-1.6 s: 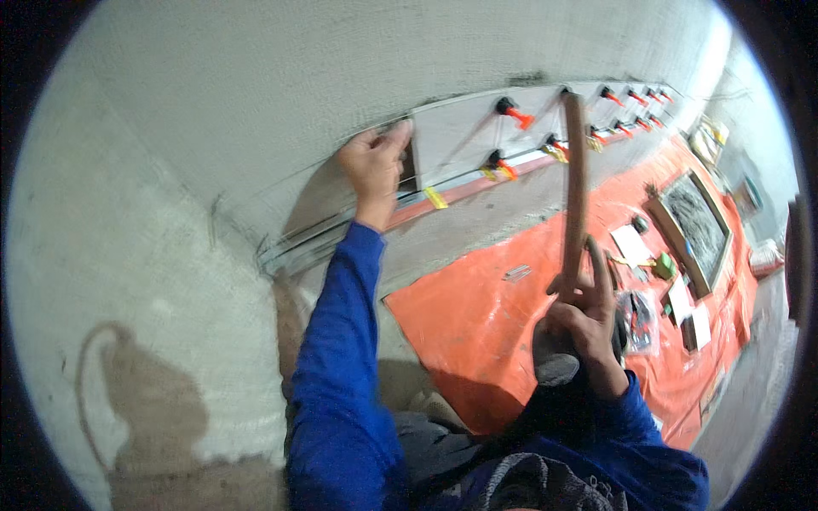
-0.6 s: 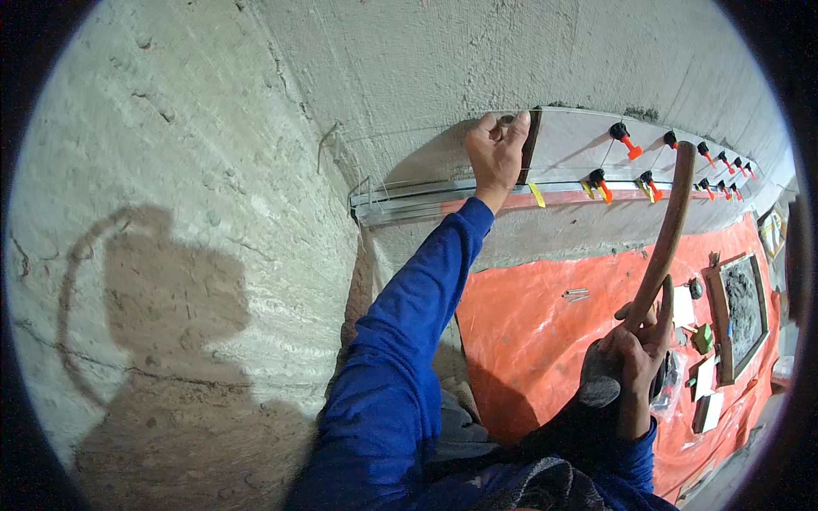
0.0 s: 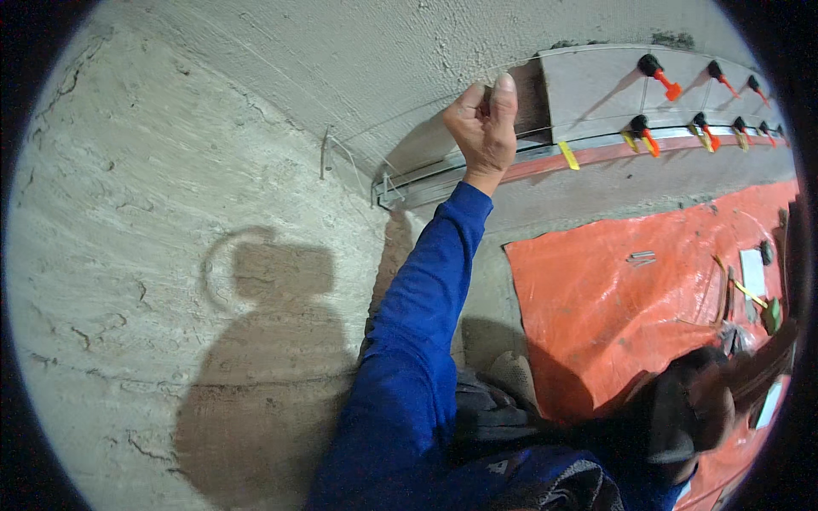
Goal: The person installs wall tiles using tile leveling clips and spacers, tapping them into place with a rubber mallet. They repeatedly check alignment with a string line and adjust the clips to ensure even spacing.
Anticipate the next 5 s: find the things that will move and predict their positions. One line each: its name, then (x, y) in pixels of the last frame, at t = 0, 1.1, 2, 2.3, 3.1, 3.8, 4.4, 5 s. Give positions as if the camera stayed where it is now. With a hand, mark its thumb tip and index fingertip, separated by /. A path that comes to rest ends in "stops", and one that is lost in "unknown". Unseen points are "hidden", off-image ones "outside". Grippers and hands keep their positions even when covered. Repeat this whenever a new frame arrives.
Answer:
rubber mallet with wooden handle: (731, 381) hidden hidden (764, 358) (671, 354) hidden hidden hidden
left hand: (505, 79)/(496, 118) (525, 131)/(507, 137) (535, 119)/(527, 134) (530, 111)/(519, 128) (496, 183)/(485, 211) (413, 240)/(415, 250) (406, 214)/(390, 196) (414, 212)/(396, 192)
right hand: (697, 354)/(752, 308) (736, 251)/(753, 234) unknown

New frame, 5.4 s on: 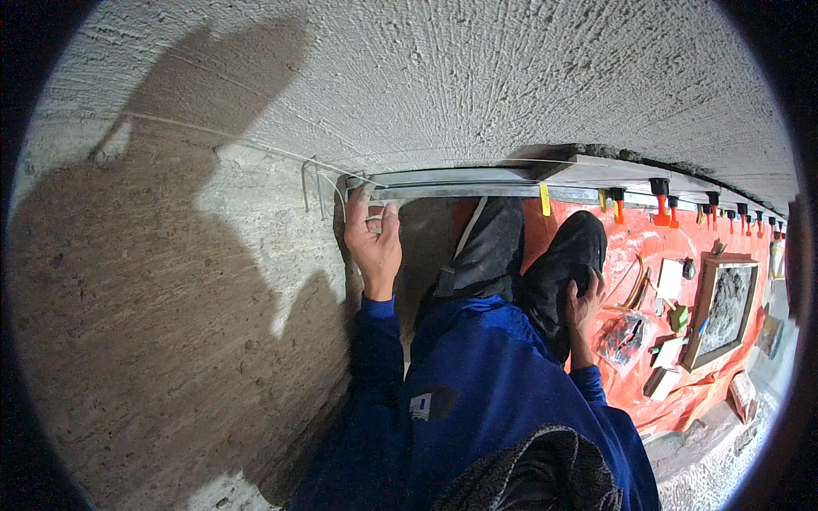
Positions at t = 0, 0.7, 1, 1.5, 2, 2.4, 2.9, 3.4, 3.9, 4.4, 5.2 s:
left hand: (390, 207)/(374, 185) (390, 209)/(375, 187) (389, 209)/(374, 187) (381, 208)/(374, 191) (370, 204)/(370, 201) (367, 206)/(368, 208) (376, 208)/(372, 204) (371, 201)/(363, 189) (373, 220)/(365, 206) (434, 219)/(418, 201) (442, 217)/(390, 189)
right hand: (573, 283)/(592, 268) (573, 282)/(592, 268) (573, 279)/(591, 265) (563, 261)/(578, 246) (558, 257)/(573, 243) stops

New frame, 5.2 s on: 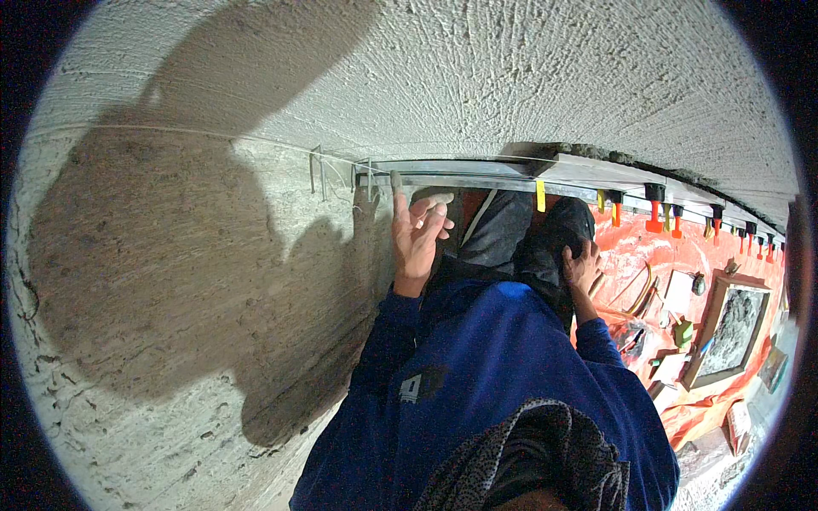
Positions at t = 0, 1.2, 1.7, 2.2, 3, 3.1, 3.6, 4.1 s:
left hand: (440, 205)/(395, 176) (452, 195)/(406, 167) (450, 197)/(403, 170) (442, 203)/(397, 175) (415, 213)/(401, 195) (402, 213)/(397, 205) (392, 207)/(388, 200) (402, 205)/(400, 193)

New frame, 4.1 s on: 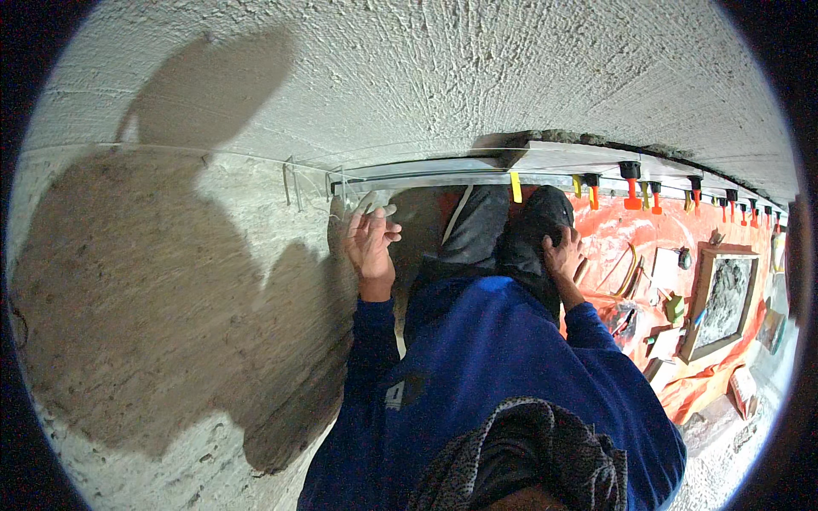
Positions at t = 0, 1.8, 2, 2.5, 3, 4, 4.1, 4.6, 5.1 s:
left hand: (378, 210)/(375, 199) (503, 176)/(480, 190) (499, 173)/(477, 187) (499, 171)/(478, 184) (503, 176)/(482, 189) (456, 193)/(449, 195) (411, 204)/(403, 196) (381, 204)/(352, 193) (388, 206)/(362, 197)
right hand: (547, 239)/(561, 227) (538, 225)/(565, 188) (524, 225)/(556, 179) (514, 222)/(554, 171) (518, 227)/(555, 174) (537, 237)/(548, 201) (540, 248)/(544, 217) (531, 221)/(548, 194) (534, 213)/(553, 198)

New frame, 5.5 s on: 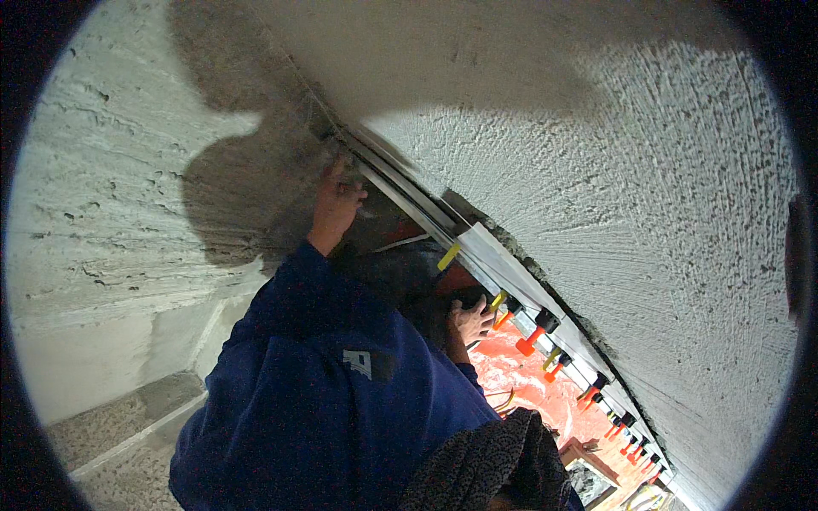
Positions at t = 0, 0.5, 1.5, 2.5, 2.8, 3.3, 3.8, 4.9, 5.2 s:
left hand: (358, 186)/(343, 159) (375, 199)/(383, 163) (358, 193)/(371, 157) (354, 199)/(363, 158) (380, 211)/(383, 189) (420, 210)/(419, 212) (367, 183)/(376, 174) (355, 145)/(352, 142) (355, 141)/(349, 137)
right hand: (455, 306)/(485, 298) (458, 302)/(487, 298) (460, 322)/(489, 320) (453, 324)/(484, 322) (451, 322)/(480, 318) (445, 323)/(466, 320) (445, 341)/(458, 336) (445, 338)/(456, 331) (432, 325)/(442, 315)

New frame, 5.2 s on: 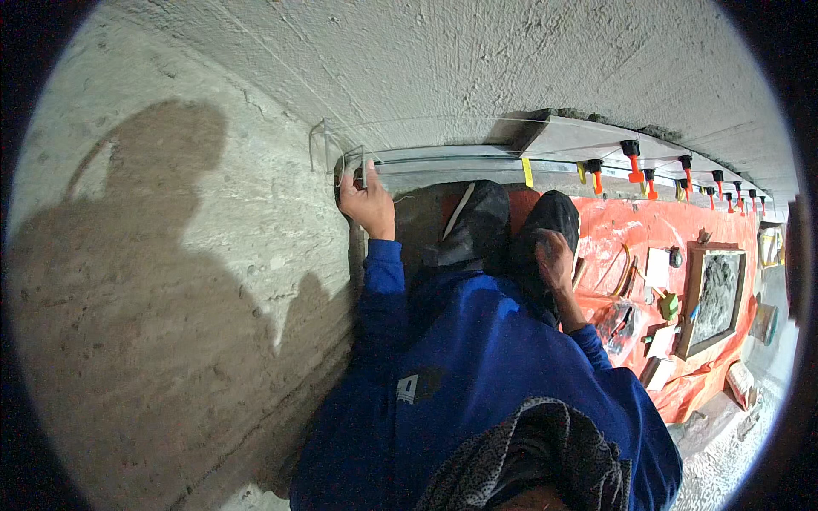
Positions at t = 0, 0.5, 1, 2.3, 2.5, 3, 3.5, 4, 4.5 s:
left hand: (369, 160)/(359, 163) (368, 165)/(361, 167) (369, 194)/(357, 186) (329, 176)/(334, 191) (335, 176)/(332, 187) (362, 185)/(337, 190) (348, 173)/(336, 180) (348, 176)/(340, 180) (363, 176)/(339, 176)
right hand: (541, 246)/(540, 232) (487, 234)/(480, 212) (533, 241)/(532, 227) (531, 221)/(558, 209) stops

